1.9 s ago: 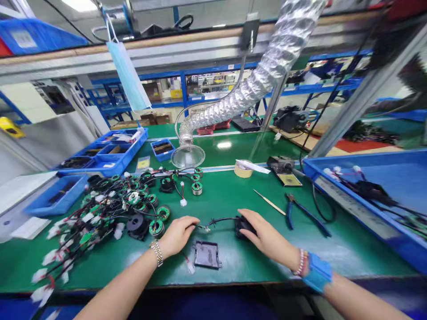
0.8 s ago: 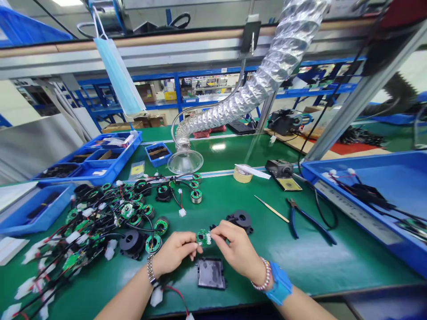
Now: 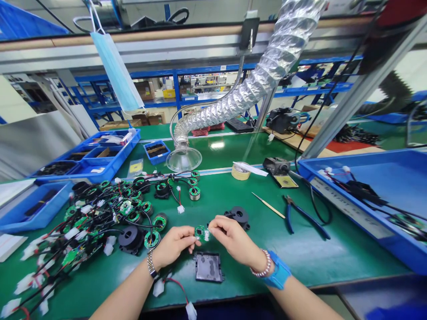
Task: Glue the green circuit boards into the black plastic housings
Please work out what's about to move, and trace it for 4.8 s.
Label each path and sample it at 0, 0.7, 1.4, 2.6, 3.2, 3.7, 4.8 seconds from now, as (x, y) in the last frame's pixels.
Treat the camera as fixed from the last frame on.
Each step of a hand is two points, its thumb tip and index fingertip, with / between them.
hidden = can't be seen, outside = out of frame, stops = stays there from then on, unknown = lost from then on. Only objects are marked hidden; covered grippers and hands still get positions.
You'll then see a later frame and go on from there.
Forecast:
green circuit board wired to a round black part: (202, 233) (200, 228) (199, 228) (198, 225) (194, 224) (198, 225) (199, 228)
white glue tube: (251, 169) (251, 169) (251, 169) (251, 169) (251, 169) (251, 169) (252, 209)
left hand: (200, 235)/(198, 245) (197, 228)/(194, 235) (195, 229)/(194, 238) stops

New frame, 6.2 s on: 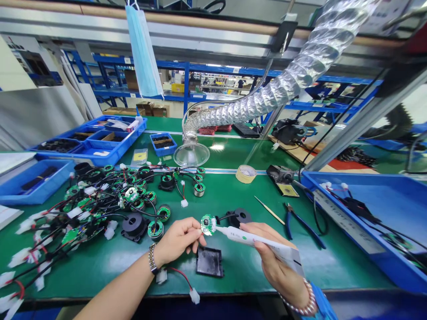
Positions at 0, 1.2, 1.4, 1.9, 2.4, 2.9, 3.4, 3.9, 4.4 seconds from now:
green circuit board wired to a round black part: (208, 225) (208, 224) (209, 224) (207, 220) (213, 254) (212, 261) stops
white glue tube: (259, 244) (251, 241) (258, 205) (257, 171) stops
left hand: (203, 228)/(201, 235) (203, 228)/(200, 232) (203, 227)/(200, 233) (202, 224)/(197, 230) (197, 244)/(207, 251) (200, 257)/(206, 259) (199, 272)/(207, 267) (205, 277)/(207, 271) (205, 276)/(207, 270)
right hand: (252, 238)/(238, 227) (248, 236)/(234, 227) (261, 194)/(254, 198) (260, 168)/(252, 167) (234, 244)/(227, 244) (237, 270)/(231, 272) (237, 273)/(230, 277) (231, 267)/(225, 269) (233, 276)/(227, 274)

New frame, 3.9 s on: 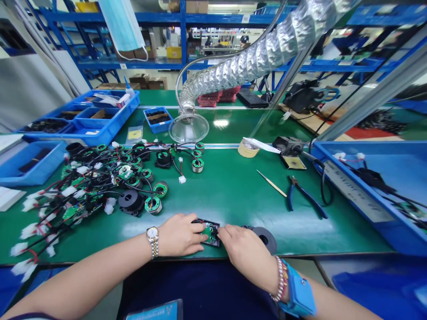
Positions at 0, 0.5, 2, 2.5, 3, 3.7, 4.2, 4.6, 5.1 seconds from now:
left hand: (203, 245)/(205, 239) (203, 244)/(205, 239) (203, 243)/(203, 238) (198, 243)/(203, 232) (187, 220)/(187, 227) (188, 230)/(187, 235) (189, 232)/(190, 231) (199, 248)/(210, 235) (201, 248)/(209, 234)
right hand: (228, 236)/(222, 238) (230, 243)/(224, 242) (216, 244)/(209, 231) (212, 242)/(206, 236) (213, 241)/(205, 237) (206, 239)/(199, 230) (210, 244)/(203, 225) (259, 233)/(244, 211) (259, 235)/(252, 216)

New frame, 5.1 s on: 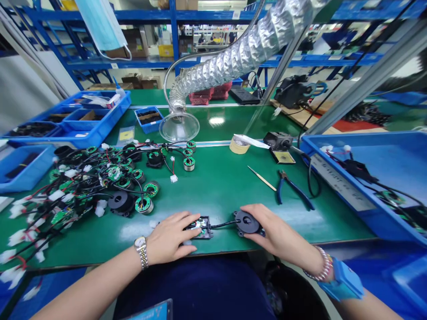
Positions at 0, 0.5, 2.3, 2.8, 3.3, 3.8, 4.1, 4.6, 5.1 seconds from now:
green circuit board wired to a round black coil case: hidden hidden hidden hidden hidden (125, 151) (115, 150) (134, 144) (158, 134)
right hand: (246, 229)/(239, 211) (216, 236)/(207, 228) unknown

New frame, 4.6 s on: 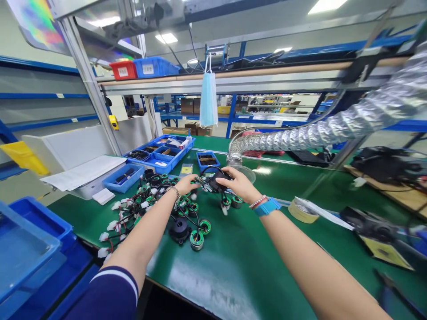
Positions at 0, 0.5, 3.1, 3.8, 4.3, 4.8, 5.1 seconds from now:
green circuit board wired to a round black coil case: (202, 182) (233, 186) hidden (250, 302) (252, 301) (247, 280) (249, 276)
bunch of black plastic housings: hidden hidden hidden hidden (285, 240) (248, 247) (248, 247)
left hand: (199, 183)/(201, 179) (236, 190)/(237, 181) unknown
right hand: (217, 178)/(218, 172) (281, 178)/(275, 166) unknown

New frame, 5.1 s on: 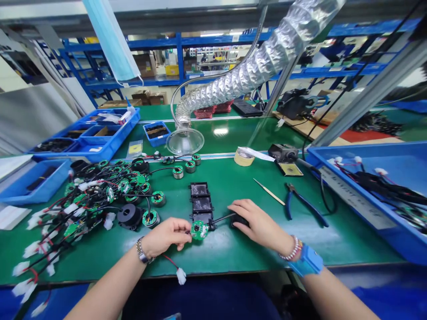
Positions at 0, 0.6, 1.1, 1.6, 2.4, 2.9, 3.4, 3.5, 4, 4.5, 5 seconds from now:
white glue tube: (256, 154) (256, 154) (255, 154) (251, 189) (238, 205) (244, 212) (246, 225) (247, 227) (249, 233) (249, 234) (251, 242)
green circuit board wired to a round black coil case: (199, 230) (197, 224) (196, 220) (197, 222) (198, 226) stops
left hand: (195, 234)/(190, 237) (193, 232)/(192, 237) (192, 225)/(190, 237) (191, 227)/(187, 237) (192, 231)/(187, 240) (192, 234)/(186, 247) (192, 235)/(186, 250) stops
right hand: (235, 221)/(226, 209) (219, 230)/(216, 232) (264, 147)/(257, 149) (272, 176)/(252, 179) (246, 186)/(235, 195) (251, 198)/(231, 205) (252, 218)/(233, 214) (251, 220)/(233, 215) (255, 230)/(234, 219) (250, 232)/(231, 222) (250, 240)/(228, 226)

